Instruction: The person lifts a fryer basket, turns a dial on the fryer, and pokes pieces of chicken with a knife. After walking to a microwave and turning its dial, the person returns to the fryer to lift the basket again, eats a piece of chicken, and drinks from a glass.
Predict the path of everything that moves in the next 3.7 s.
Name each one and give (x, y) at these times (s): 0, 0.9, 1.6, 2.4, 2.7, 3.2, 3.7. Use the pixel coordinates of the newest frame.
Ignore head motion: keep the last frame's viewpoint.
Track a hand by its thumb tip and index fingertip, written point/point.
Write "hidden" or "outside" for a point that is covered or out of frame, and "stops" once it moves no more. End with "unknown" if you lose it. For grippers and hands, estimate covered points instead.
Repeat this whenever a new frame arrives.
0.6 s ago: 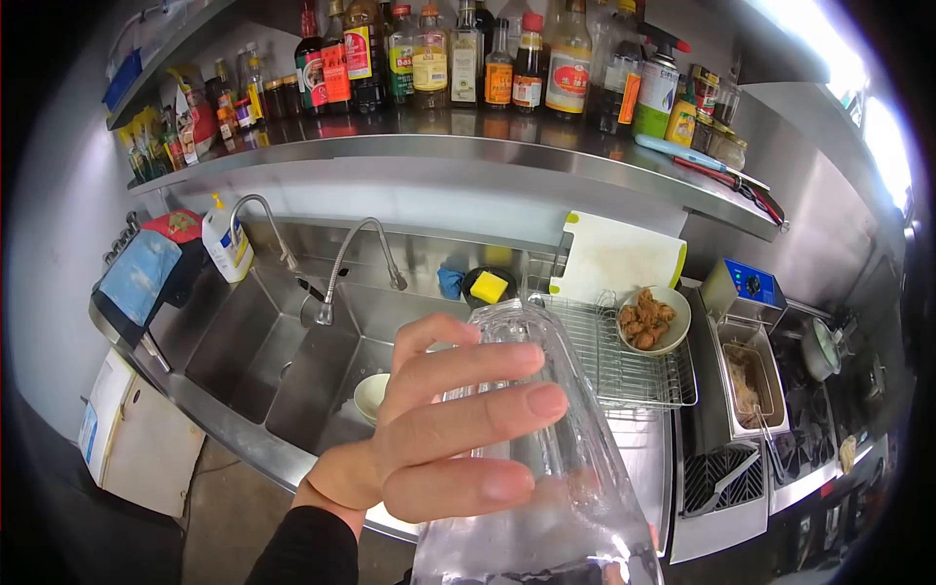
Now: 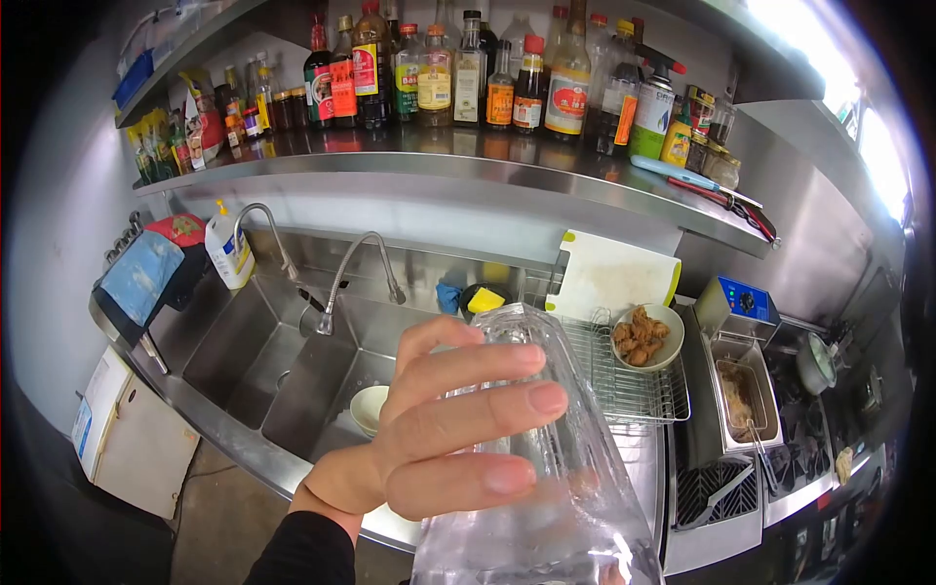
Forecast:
clear drinking glass: (534, 468) (592, 473) (613, 474) (667, 473) (646, 485) (620, 501) (652, 472)
left hand: (591, 466)/(520, 474) (613, 472)/(590, 516) (636, 474)/(617, 532) (662, 477)/(658, 541) (652, 455)/(655, 448) (644, 516)/(645, 443) (649, 495)/(642, 455)

